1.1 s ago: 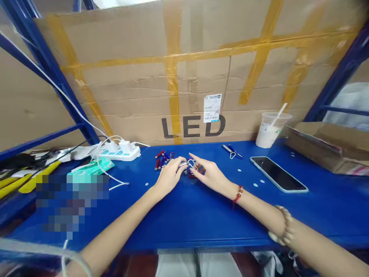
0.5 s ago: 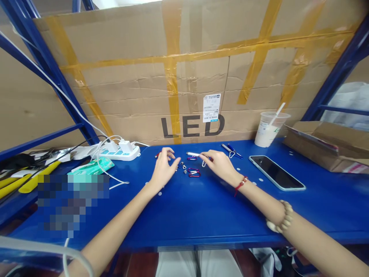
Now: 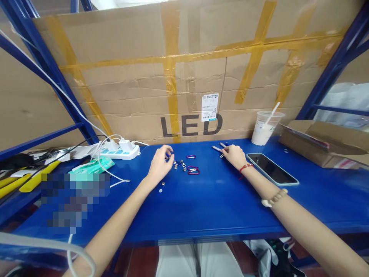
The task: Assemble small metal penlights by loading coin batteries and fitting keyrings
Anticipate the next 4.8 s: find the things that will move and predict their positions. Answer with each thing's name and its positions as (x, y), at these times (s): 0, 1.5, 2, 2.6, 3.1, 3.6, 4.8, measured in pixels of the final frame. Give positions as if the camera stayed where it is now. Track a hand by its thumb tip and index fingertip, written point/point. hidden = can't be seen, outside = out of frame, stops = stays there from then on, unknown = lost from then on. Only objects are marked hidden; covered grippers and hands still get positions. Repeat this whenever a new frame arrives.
blue penlight barrel: hidden hidden (161, 158) (168, 154) (167, 157) (173, 165) (182, 166)
left hand: (173, 155)/(173, 152) (165, 161)/(161, 164) (165, 160)/(162, 160) (168, 156)/(169, 155) (168, 159)/(171, 158) (176, 168)/(175, 164) (184, 169)/(183, 168)
right hand: (223, 150)/(223, 152) (191, 174)/(185, 173) stops

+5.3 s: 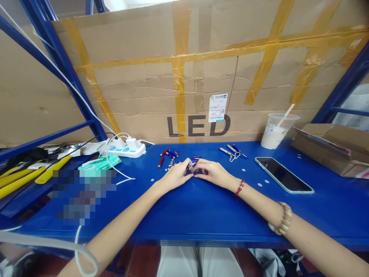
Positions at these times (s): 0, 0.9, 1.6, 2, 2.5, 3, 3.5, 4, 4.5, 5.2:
blue penlight barrel: (188, 169) hidden hidden (213, 190) (181, 163) (186, 164) (186, 166) (189, 166) stops
left hand: (193, 174)/(191, 170) (218, 204)/(222, 201) (217, 204)/(221, 201) (215, 190)/(216, 190) (184, 160)/(184, 161) (190, 163)/(188, 167) (190, 165)/(189, 168) (192, 165)/(192, 167) (191, 165)/(192, 166) (192, 168)/(193, 167)
right hand: (195, 175)/(193, 173) (204, 166)/(200, 163) (203, 166)/(200, 164) (202, 166)/(199, 165) (193, 176)/(189, 172) (194, 175)/(193, 174) (194, 174)/(193, 174) (198, 161)/(193, 159) (195, 164)/(191, 164) (194, 168)/(193, 169)

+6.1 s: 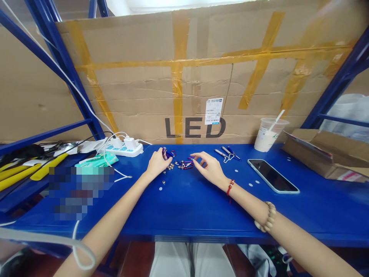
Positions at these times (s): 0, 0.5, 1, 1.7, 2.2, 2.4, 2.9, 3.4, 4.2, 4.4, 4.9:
blue penlight barrel: (165, 154) (171, 159) (171, 159) (175, 159) (176, 159) (178, 159) (183, 166) (183, 168) (174, 157) (178, 163) (176, 160)
left hand: (171, 157)/(167, 157) (173, 168)/(172, 163) (174, 168)/(172, 163) (191, 163)/(181, 162) (192, 162)/(181, 163) (192, 161)/(182, 164) (193, 169)/(187, 170) (194, 171)/(192, 171) (179, 162)/(176, 158) (179, 168)/(180, 162) (176, 167)/(177, 163)
right hand: (195, 161)/(191, 157) (193, 163)/(188, 161) (192, 166)/(188, 165) (190, 166)/(187, 164) (190, 164)/(188, 165) (191, 161)/(189, 162) (191, 164)/(187, 163) (189, 166)/(187, 168) (193, 161)/(190, 158) stops

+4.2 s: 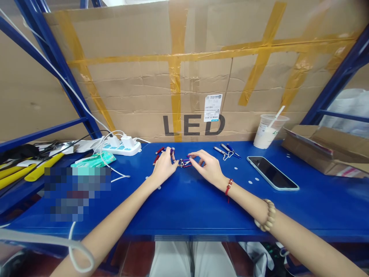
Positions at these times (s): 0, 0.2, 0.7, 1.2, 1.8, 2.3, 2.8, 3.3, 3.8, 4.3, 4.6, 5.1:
blue penlight barrel: (172, 155) (177, 162) (174, 158) (173, 157) (179, 161) (182, 165) (176, 159) (177, 160) (181, 163) (180, 161) (184, 163) (187, 166)
left hand: (178, 160)/(175, 156) (178, 166)/(179, 160) (175, 165)/(176, 162) (186, 165)/(178, 158) (192, 163)/(182, 165) (191, 169)/(186, 168) (182, 165)/(178, 162) (187, 166)/(179, 163) (186, 170)/(182, 166) (188, 169)/(183, 165) (191, 166)/(184, 167) (187, 168)/(188, 168)
right hand: (192, 159)/(189, 156) (192, 159)/(189, 157) (192, 160)/(188, 158) (187, 167)/(184, 164) (193, 158)/(190, 157) (190, 165)/(184, 163) (192, 162)/(188, 160) (188, 166)/(185, 165) (188, 169)/(184, 169) (189, 165)/(187, 166) (192, 158)/(190, 158) (190, 164)/(192, 166)

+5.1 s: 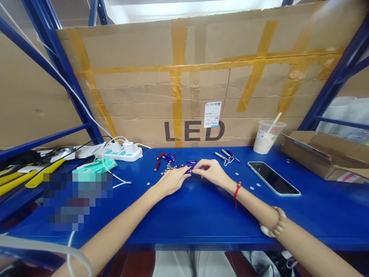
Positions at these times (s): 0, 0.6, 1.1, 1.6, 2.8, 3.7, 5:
blue penlight barrel: (188, 172) (188, 174) (188, 172) (186, 175) (189, 175) (189, 175) (169, 157)
left hand: (189, 174)/(189, 173) (188, 175)/(189, 176) (192, 174)/(196, 169) (193, 175)/(195, 180) (192, 177)/(195, 176) (192, 177)/(192, 178) (176, 156)/(174, 160)
right hand: (191, 170)/(193, 172) (190, 175)/(193, 178) (192, 170)/(193, 169) (195, 173)/(192, 174) (193, 172)/(198, 178) (194, 173)/(195, 176) (194, 172)/(195, 173)

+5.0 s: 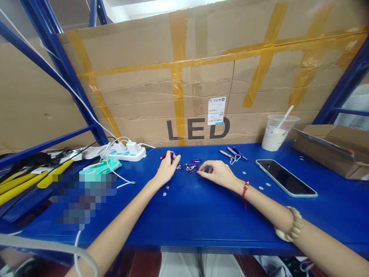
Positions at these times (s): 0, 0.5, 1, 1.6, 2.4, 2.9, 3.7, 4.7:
blue penlight barrel: (172, 157) (184, 167) (174, 161) (177, 162) (182, 166) (191, 169) (194, 175) (193, 170)
left hand: (180, 155)/(177, 159) (186, 170)/(187, 169) (190, 163)/(179, 162) (189, 160)/(183, 163) (190, 169)/(184, 168) (195, 169)/(193, 174) (195, 178)/(195, 179) (195, 170)/(199, 171)
right hand: (198, 172)/(200, 173) (197, 177)/(190, 176) (194, 173)/(191, 164) (197, 168)/(195, 167) (197, 167)/(195, 167) (196, 166)/(196, 169) (197, 175)/(199, 177) (198, 169)/(197, 169)

